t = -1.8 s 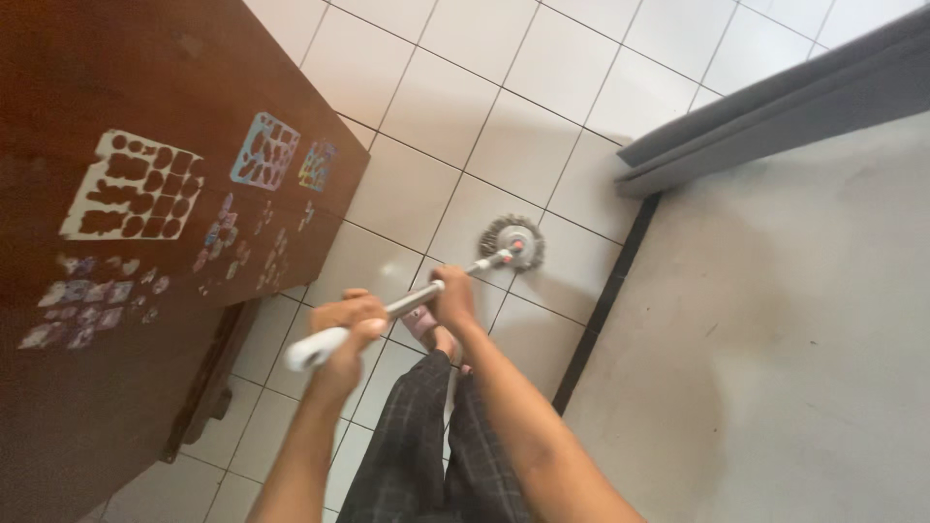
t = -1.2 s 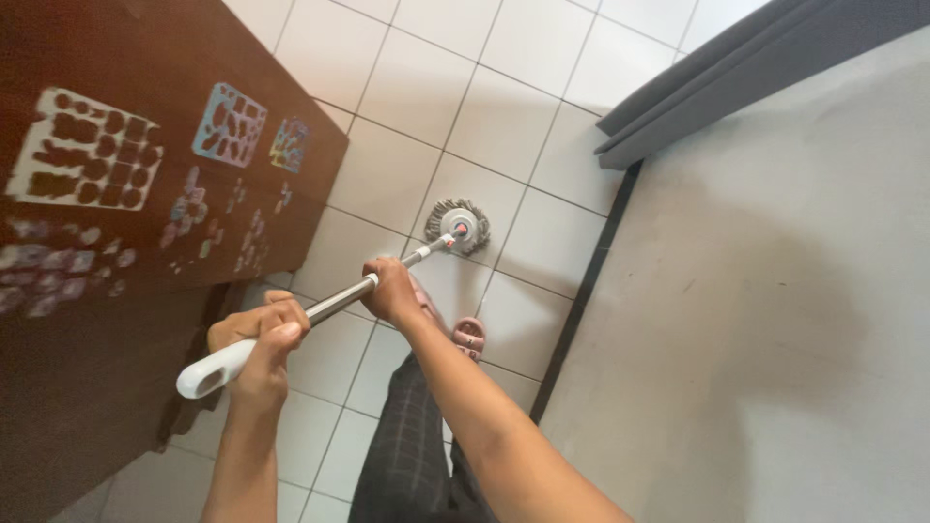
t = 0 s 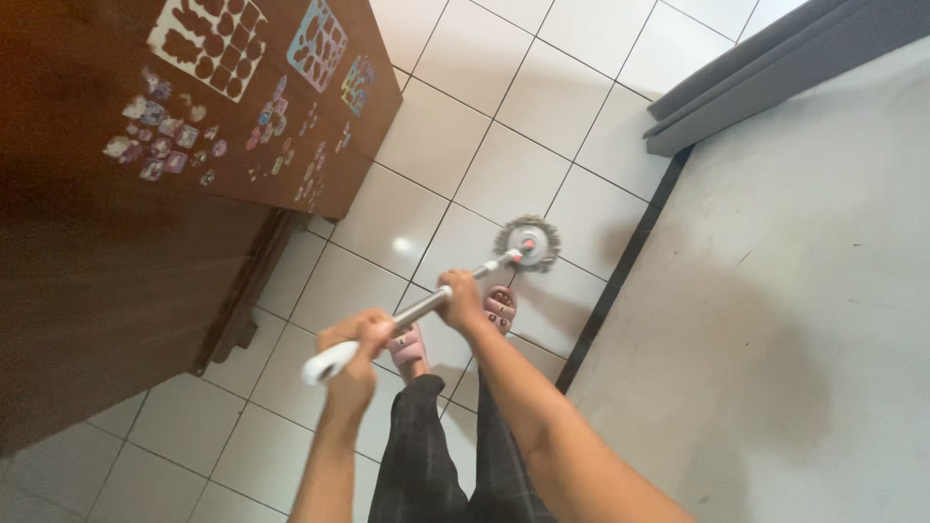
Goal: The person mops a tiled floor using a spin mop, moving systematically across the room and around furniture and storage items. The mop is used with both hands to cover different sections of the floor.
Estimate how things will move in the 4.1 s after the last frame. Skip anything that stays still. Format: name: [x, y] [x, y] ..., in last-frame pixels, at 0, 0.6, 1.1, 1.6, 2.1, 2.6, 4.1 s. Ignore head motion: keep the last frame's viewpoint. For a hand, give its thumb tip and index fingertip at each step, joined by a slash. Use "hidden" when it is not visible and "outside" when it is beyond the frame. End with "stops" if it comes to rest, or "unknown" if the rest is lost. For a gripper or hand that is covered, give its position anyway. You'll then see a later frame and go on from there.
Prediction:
spin mop with metal handle and round head: [439, 296] [480, 344] [326, 342] [420, 380] [461, 412] [294, 424] [93, 399]
left hand: [383, 322]/[387, 343] [431, 380]/[416, 392] [250, 409]/[221, 422] [359, 435]/[348, 453] [421, 475]/[395, 482] outside outside
right hand: [436, 296]/[444, 293] [479, 327]/[481, 323] [342, 319]/[346, 320] [417, 356]/[425, 360] [454, 391]/[463, 388] [304, 396]/[310, 392] [158, 382]/[160, 376]

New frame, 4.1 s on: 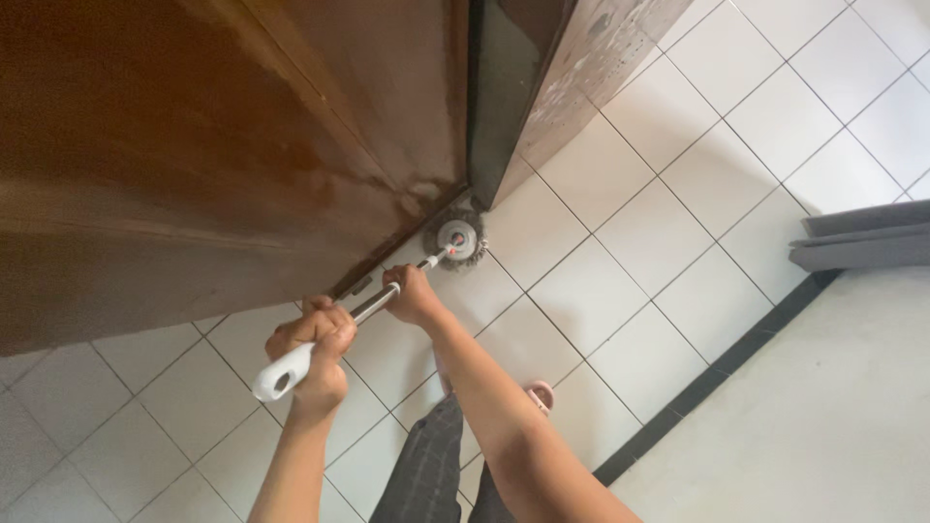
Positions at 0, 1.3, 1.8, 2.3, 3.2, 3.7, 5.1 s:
spin mop with metal handle and round head: [388, 293] [521, 437] [531, 498] [476, 494] [313, 467] [238, 437] [243, 446]
left hand: [341, 327]/[330, 356] [482, 474]/[478, 492] outside outside outside outside outside
right hand: [387, 299]/[390, 294] [501, 414]/[510, 415] [513, 460]/[516, 457] [452, 445]/[462, 449] [332, 433]/[338, 427] [276, 410]/[278, 403] [268, 409]/[276, 406]

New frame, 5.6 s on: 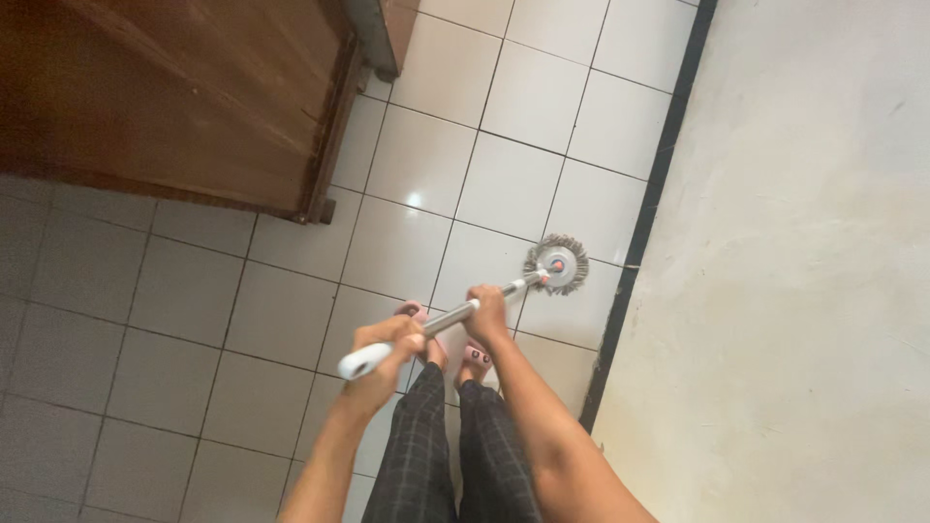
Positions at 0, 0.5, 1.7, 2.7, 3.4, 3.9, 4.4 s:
spin mop with metal handle and round head: [468, 308] [479, 306] [474, 369] [352, 428] [400, 471] outside outside
left hand: [422, 340]/[409, 360] [449, 347]/[420, 360] [431, 416]/[423, 435] outside outside outside outside
right hand: [464, 306]/[471, 306] [467, 306]/[472, 299] [465, 356]/[471, 351] [350, 388]/[358, 387] [394, 430]/[402, 429] [466, 488]/[472, 487] [333, 471]/[343, 469]

